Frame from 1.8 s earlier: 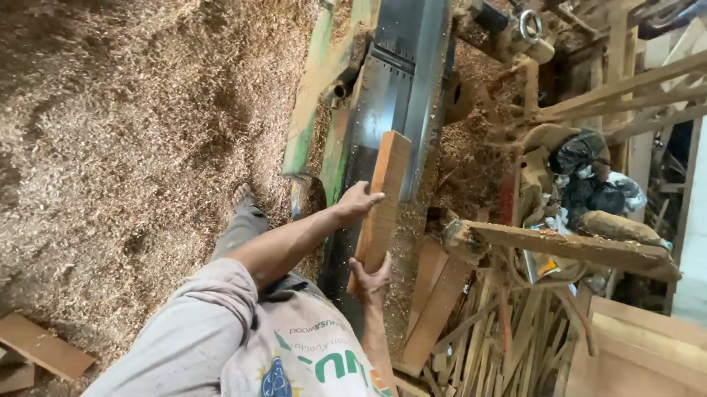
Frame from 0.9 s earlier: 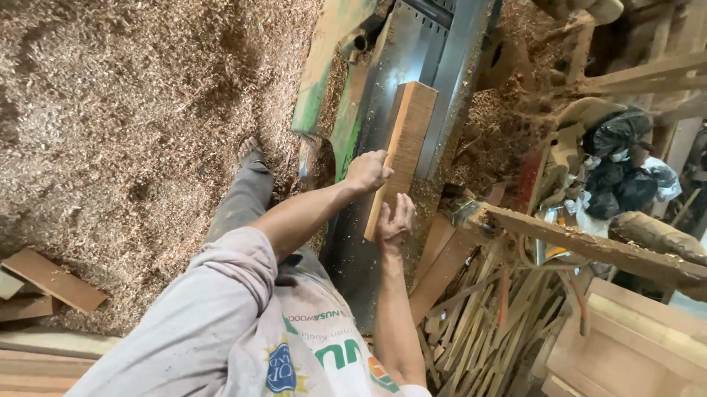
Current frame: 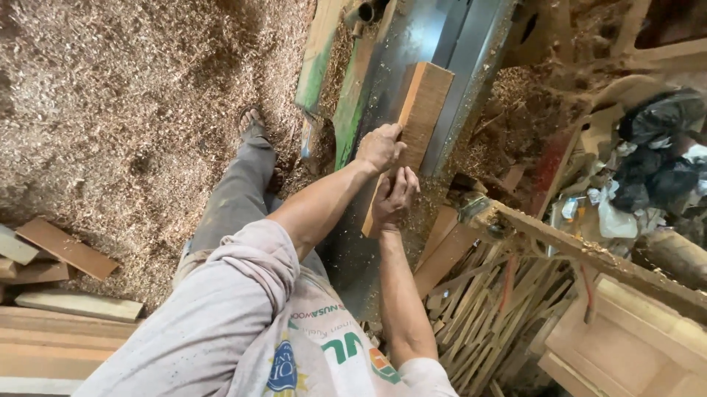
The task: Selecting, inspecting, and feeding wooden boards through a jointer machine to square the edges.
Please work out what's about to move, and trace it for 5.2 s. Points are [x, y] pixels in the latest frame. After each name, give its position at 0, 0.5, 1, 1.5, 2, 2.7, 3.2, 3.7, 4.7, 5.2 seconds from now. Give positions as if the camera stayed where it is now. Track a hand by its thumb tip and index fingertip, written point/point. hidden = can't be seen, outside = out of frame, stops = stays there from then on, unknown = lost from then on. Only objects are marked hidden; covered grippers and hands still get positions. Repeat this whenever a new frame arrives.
short wooden board: [409, 147] [407, 163] [441, 169] [405, 160] [411, 139] [419, 86] [439, 12] outside outside [422, 72]
left hand: [402, 146]/[402, 131] [379, 170]/[407, 163] [437, 185]/[416, 179] [400, 164]/[397, 134] [409, 134]/[402, 124] [415, 83]/[414, 75] [306, 10]/outside [172, 78]/[161, 71] [201, 82]/[189, 82] [182, 141]/[170, 142]
right hand: [387, 177]/[401, 166] [368, 236]/[412, 221] [361, 240]/[424, 216] [365, 214]/[404, 201] [393, 163]/[405, 146] [401, 108]/[411, 90] [421, 41]/[433, 21] outside outside [405, 93]/[417, 76]

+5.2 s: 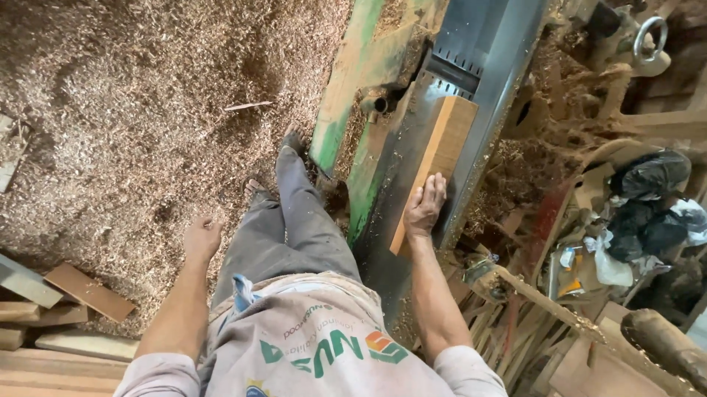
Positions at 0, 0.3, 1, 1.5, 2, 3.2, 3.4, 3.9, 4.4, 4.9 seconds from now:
short wooden board: [435, 171] [445, 139] [467, 64] outside outside [271, 119] [247, 145] [221, 169] [291, 160] [313, 166]
left hand: [222, 221]/[210, 218] [223, 214]/[211, 211] [241, 172]/[226, 169] [245, 128]/[233, 125] [264, 92]/[251, 91] [231, 82]/[244, 90] [199, 118]/[218, 119] [189, 146]/[201, 141] [275, 147]/[266, 135] [303, 134]/[285, 139]
right hand: [420, 187]/[430, 174] [431, 157]/[441, 143] [452, 83]/[462, 68] [481, 15]/outside outside [306, 120]/[283, 133] [309, 168]/[300, 166] [321, 220]/[307, 204] [342, 228]/[327, 222] [354, 229]/[333, 221]

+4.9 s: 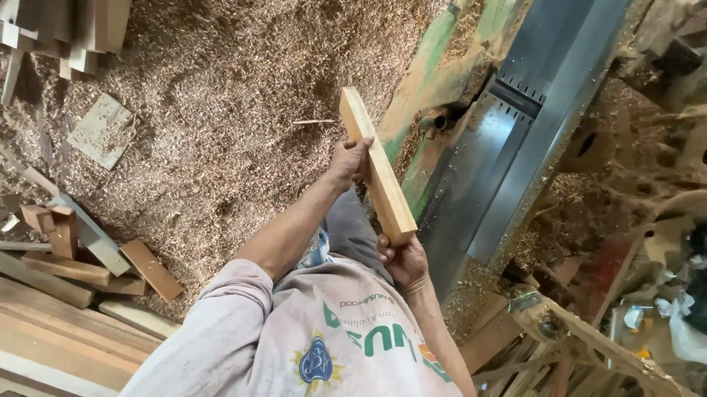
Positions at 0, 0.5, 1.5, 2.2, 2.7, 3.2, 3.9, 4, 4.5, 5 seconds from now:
short wooden board: [377, 165] [384, 164] [477, 220] [487, 197] [503, 155] [524, 108] [558, 29] [561, 20] outside outside
left hand: [373, 136]/[354, 142] [370, 127]/[389, 142] [340, 182]/[336, 187] [326, 191]/[321, 195] [336, 174]/[329, 177] [341, 159]/[328, 161] [353, 123]/[340, 126] [357, 118]/[342, 121] [344, 114]/[335, 118] [327, 97]/[335, 106]
right hand: [407, 227]/[387, 218] [421, 228]/[412, 209] [444, 255]/[471, 252] [475, 200]/[485, 190] [490, 161]/[501, 151] [509, 117]/[521, 105] [544, 40]/[556, 26] [548, 30]/[561, 17] outside outside

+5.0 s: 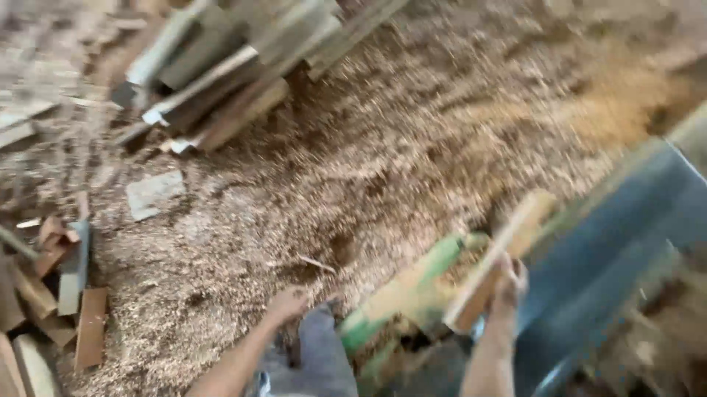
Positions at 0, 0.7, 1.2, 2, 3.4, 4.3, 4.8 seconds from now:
short wooden board: [499, 262] [330, 353] outside outside outside [524, 372] [553, 334]
left hand: [307, 295]/[309, 306] [336, 321]/[340, 303] [351, 393]/[342, 349] outside outside [421, 374]/[422, 363] [377, 346]/[378, 337]
right hand: [505, 255]/[508, 257] [340, 367]/[320, 367] outside outside outside [498, 394]/[525, 393] [543, 350]/[561, 349]

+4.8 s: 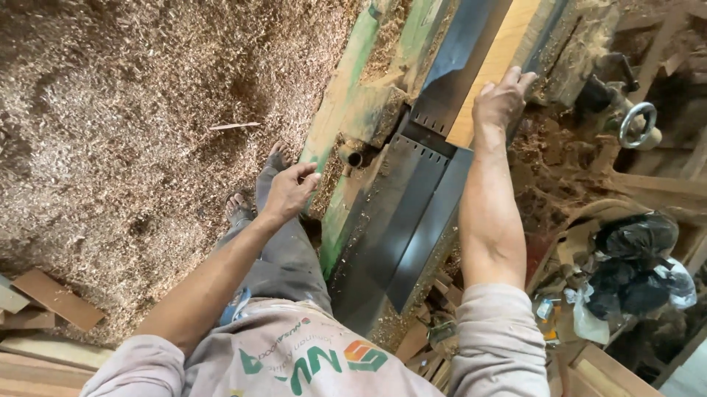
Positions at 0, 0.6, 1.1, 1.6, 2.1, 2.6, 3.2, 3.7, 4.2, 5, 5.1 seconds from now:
short wooden board: [504, 57] [443, 193] [432, 214] [475, 115] [510, 45] [453, 167] [430, 221] [465, 138] [506, 47] outside [423, 3]
left hand: [318, 175]/[317, 165] [402, 217]/[402, 201] [429, 237]/[432, 214] [345, 186]/[347, 174] [299, 162]/[298, 147] [419, 203]/[417, 184] [426, 245]/[430, 219] [389, 195]/[392, 182] [271, 129]/[266, 115] [220, 151]/[213, 143] [222, 152]/[215, 140]
right hand: [494, 83]/[513, 70] [421, 230]/[442, 218] [409, 252]/[431, 234] [457, 149]/[480, 135] [507, 67]/[529, 49] [428, 206]/[451, 194] [406, 259]/[430, 244] [443, 180]/[465, 166] [489, 84]/[513, 70] [459, 32]/[469, 32] [431, 75]/[402, 78]

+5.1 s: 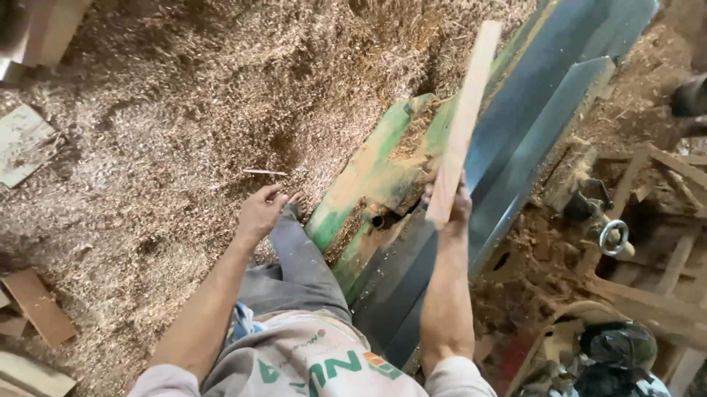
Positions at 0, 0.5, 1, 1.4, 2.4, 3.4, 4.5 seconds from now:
short wooden board: [464, 124] [245, 224] [181, 313] [216, 287] [405, 327] [441, 271] [525, 137]
left hand: [289, 198]/[283, 187] [223, 232]/[230, 223] [168, 291]/[188, 284] [202, 285]/[209, 273] [407, 343]/[405, 327] [439, 288]/[439, 272] [239, 190]/[230, 185]
right hand: [463, 171]/[441, 170] [285, 265]/[255, 278] [194, 321]/[187, 340] [226, 331]/[240, 297] [376, 373]/[397, 367] [414, 312]/[432, 301] [500, 172]/[521, 160]

